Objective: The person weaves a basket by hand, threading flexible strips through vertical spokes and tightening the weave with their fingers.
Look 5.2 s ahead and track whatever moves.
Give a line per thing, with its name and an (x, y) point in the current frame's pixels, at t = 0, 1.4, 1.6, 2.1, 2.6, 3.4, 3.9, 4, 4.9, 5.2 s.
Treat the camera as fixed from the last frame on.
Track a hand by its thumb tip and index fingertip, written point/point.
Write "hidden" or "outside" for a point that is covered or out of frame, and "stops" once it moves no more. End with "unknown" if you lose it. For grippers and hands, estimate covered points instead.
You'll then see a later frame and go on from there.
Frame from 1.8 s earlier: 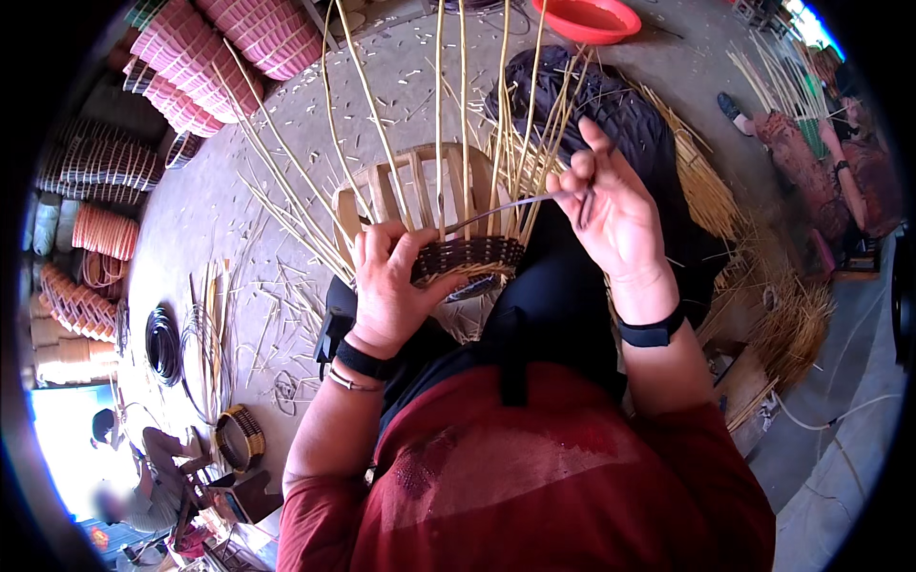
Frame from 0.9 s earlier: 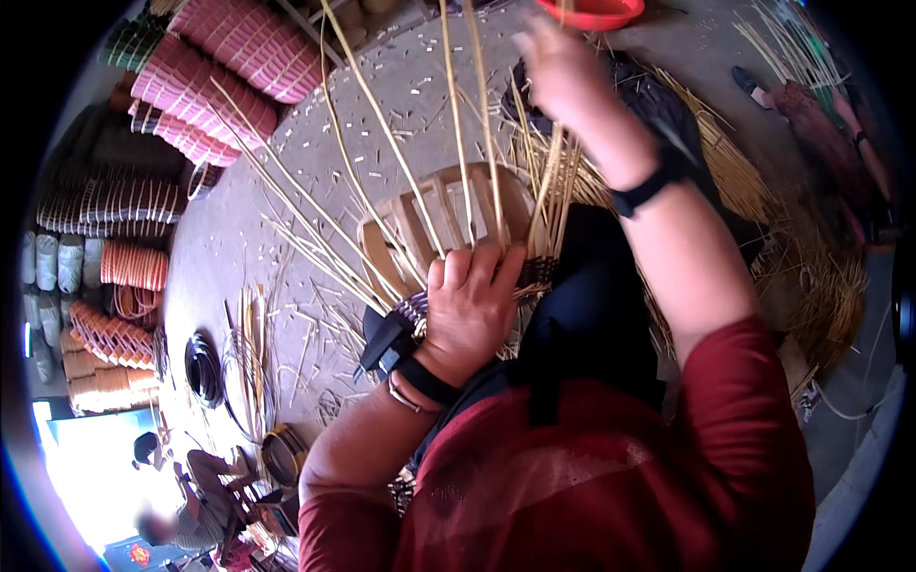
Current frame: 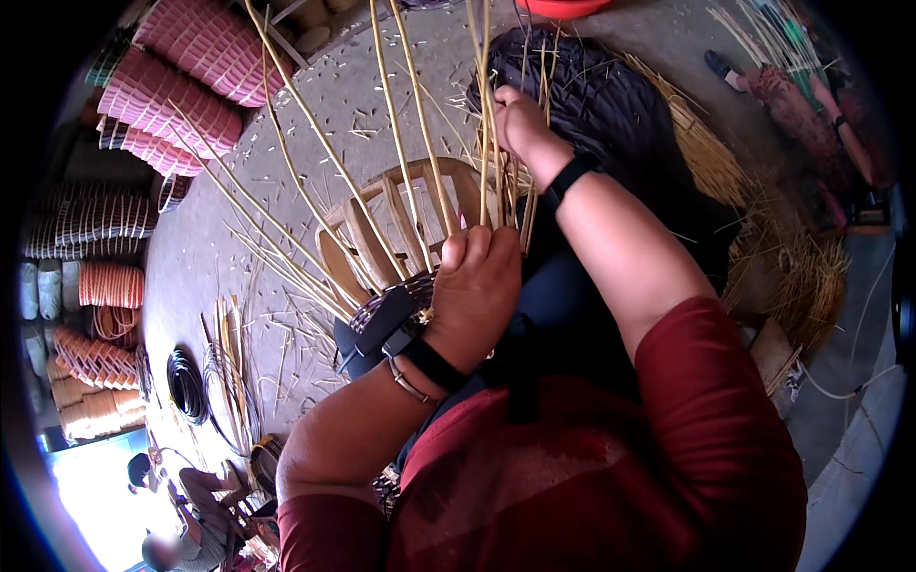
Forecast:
partly woven wicker basket on a wooden form: (415, 250) (432, 306) (429, 297) (442, 292) (447, 295) (436, 301) (442, 292) (449, 292) stops
dark purple weaving strip: (490, 89) (366, 181) (374, 164) (376, 155) (332, 179) (327, 171) (444, 124) (453, 151) (497, 99) (440, 208)
left hand: (510, 278)/(518, 259) (438, 358)/(400, 326) (399, 302)/(356, 276) (444, 272)/(419, 253) (455, 289)/(422, 266) (455, 295)/(422, 270) (456, 292)/(421, 267) (462, 287)/(423, 265) (468, 285)/(435, 263) (459, 288)/(429, 267)
right hand: (495, 114)/(500, 118) (471, 194)/(451, 210) (484, 179)/(464, 197) (511, 170)/(489, 184) (391, 174)/(373, 159) (395, 189)/(378, 153) (404, 4)/(398, 14) (417, 51)/(410, 58) outside (434, 122)/(415, 124)

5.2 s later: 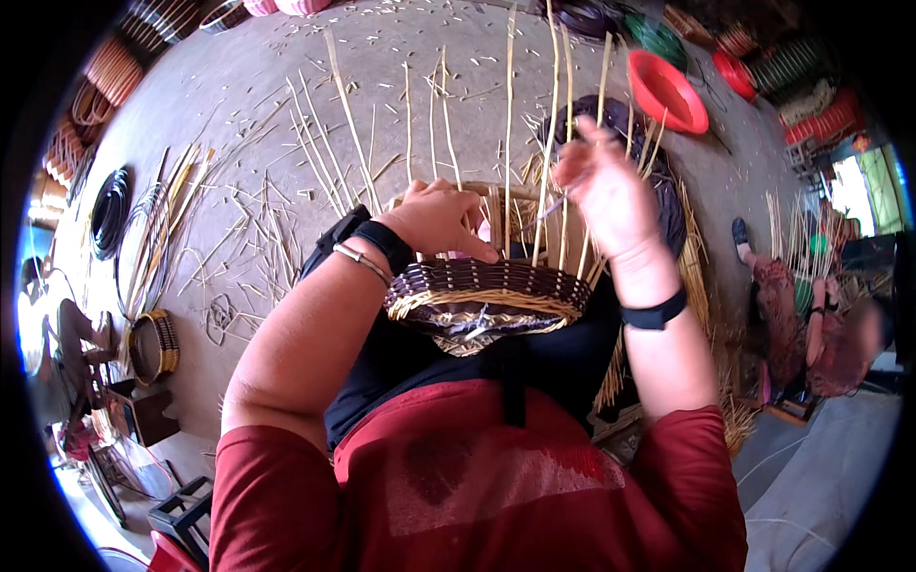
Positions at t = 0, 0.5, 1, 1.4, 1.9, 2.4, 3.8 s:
partly woven wicker basket on a wooden form: (490, 272) (487, 264) (512, 267) (504, 254) (522, 251) (502, 238) (481, 264)
dark purple weaving strip: (555, 204) (608, 161) (603, 168) (593, 160) (621, 178) (555, 121) (485, 205)
left hand: (504, 276)/(478, 239) (516, 224)/(467, 227) (521, 240)/(549, 238) (556, 317)/(542, 247) (547, 301)/(548, 238) (546, 314)/(574, 260) (356, 148)/(368, 157)
right hand: (615, 145)/(586, 129) (625, 233)/(590, 226) (624, 226)/(594, 225) (612, 194)/(591, 199) (629, 240)/(614, 219) (590, 191)/(587, 169) (611, 268)/(570, 280)

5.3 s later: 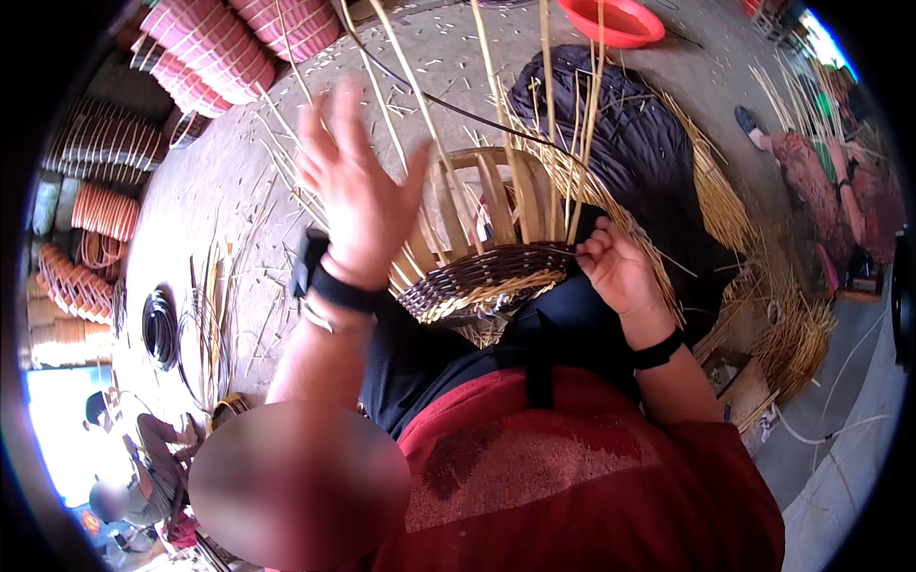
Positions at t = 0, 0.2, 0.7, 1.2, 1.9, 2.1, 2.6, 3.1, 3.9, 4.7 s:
partly woven wicker basket on a wooden form: (479, 250) (467, 224) (475, 224) (451, 235) (446, 281) (446, 275) (454, 273) (453, 261) stops
dark purple weaving strip: (494, 124) (495, 100) (593, 253) (542, 214) (415, 133) (508, 152) (482, 50) (524, 154) (518, 139) (514, 90)
left hand: (428, 155)/(368, 97) (545, 292)/(545, 243) (545, 287)/(559, 243) (558, 270)/(550, 255) (444, 332)/(420, 298) (452, 325)/(430, 284) (481, 288)/(483, 245) (486, 292)/(490, 250) (503, 281)/(517, 250) (446, 304)/(431, 251)
right hand: (625, 228)/(610, 229) (607, 176)/(592, 182) (634, 234)/(616, 228) (566, 170)/(575, 139) (474, 173)/(438, 191) (550, 194)/(534, 202) (453, 128)/(445, 120) (579, 221)/(562, 217) (582, 205)/(563, 211) (548, 159)/(525, 169)

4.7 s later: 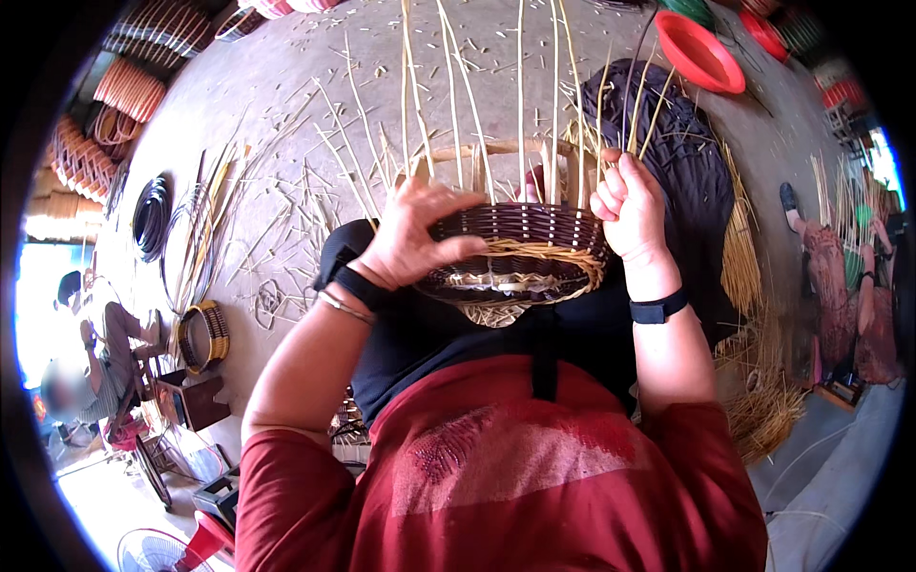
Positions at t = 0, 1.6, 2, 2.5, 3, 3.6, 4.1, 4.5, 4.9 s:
partly woven wicker basket on a wooden form: (508, 226) (521, 226) (512, 216) (524, 210) (516, 208) (515, 205) (512, 209) (529, 215) (525, 208)
dark purple weaving strip: (630, 86) (625, 220) (637, 150) (592, 66) (627, 133) (638, 219) (634, 65) (636, 81) (637, 97)
left hand: (490, 265)/(492, 206) (537, 196)/(531, 141) (591, 267)/(608, 213) (592, 272)/(587, 204) (590, 276)/(621, 216) (575, 265)/(597, 208) (504, 254)/(457, 177) (561, 278)/(532, 177) (546, 266)/(542, 173)
right hand: (637, 162)/(612, 162) (694, 183)/(664, 181) (648, 188)/(632, 188) (600, 132)/(600, 117) (654, 173)/(638, 166) (712, 213)/(698, 196) (649, 150)/(620, 138) (566, 74)/(561, 56) (671, 216)/(646, 182)

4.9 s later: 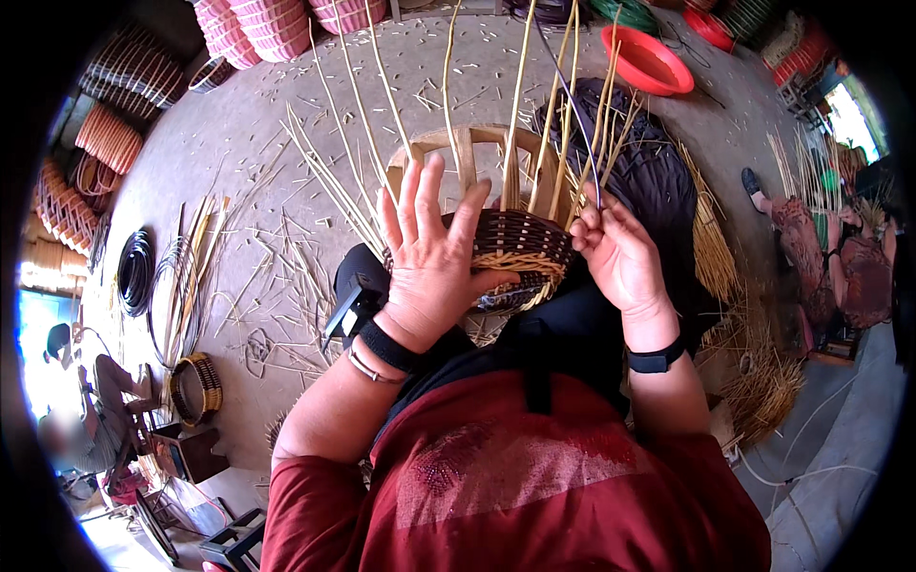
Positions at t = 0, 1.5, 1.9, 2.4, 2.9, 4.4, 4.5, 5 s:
partly woven wicker basket on a wooden form: (490, 229) (487, 225) (464, 221) (465, 238) (468, 262) (468, 250) stops
dark purple weaving strip: (575, 114) (606, 155) (568, 102) (592, 219) (565, 133) (505, 89) (527, 225) (515, 118)
left hand: (516, 280)/(500, 195) (540, 287)/(553, 218) (551, 267)/(569, 230) (525, 287)/(547, 226) (458, 307)/(430, 263) (531, 290)/(526, 230) (526, 291)/(523, 235) (547, 265)/(551, 237)
right hand: (621, 214)/(595, 188) (630, 215)/(623, 187) (574, 165)/(575, 138) (693, 177)/(684, 177) (558, 178)/(531, 174) (503, 157)/(509, 127) (544, 170)/(563, 146) (541, 177)/(536, 154)

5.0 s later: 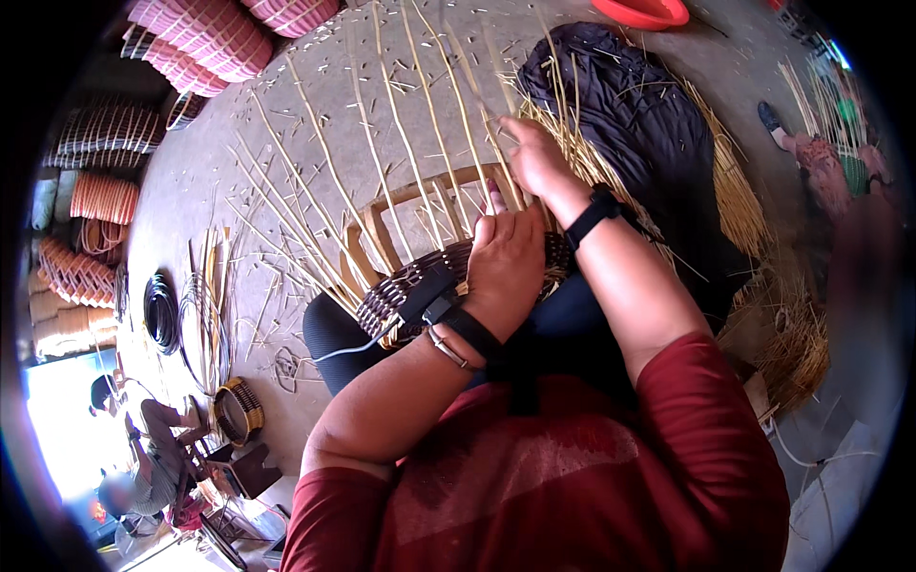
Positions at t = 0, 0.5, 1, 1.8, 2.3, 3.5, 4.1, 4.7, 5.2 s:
partly woven wicker basket on a wooden form: (447, 260) (441, 256) (454, 297) (478, 270) (484, 256) (465, 239) (452, 246) (444, 242) (440, 236)
dark purple weaving strip: (479, 93) (488, 81) (507, 55) (416, 95) (531, 172) (659, 103) (493, 28) (625, 138) (539, 219)
left hand: (540, 262)/(541, 229) (514, 289)/(509, 231) (431, 259)/(358, 218) (501, 258)/(481, 203) (487, 184)/(469, 188) (471, 300)/(425, 232) (529, 295)/(486, 217) (519, 289)/(527, 210) (516, 302)/(526, 237)
right hand: (524, 154)/(513, 129) (691, 166)/(664, 134) (572, 195)/(527, 184) (465, 127)/(449, 100) (574, 306)/(520, 259) (663, 194)/(565, 142) (518, 123)/(500, 97) (616, 215)/(590, 201) (612, 164)/(606, 144)

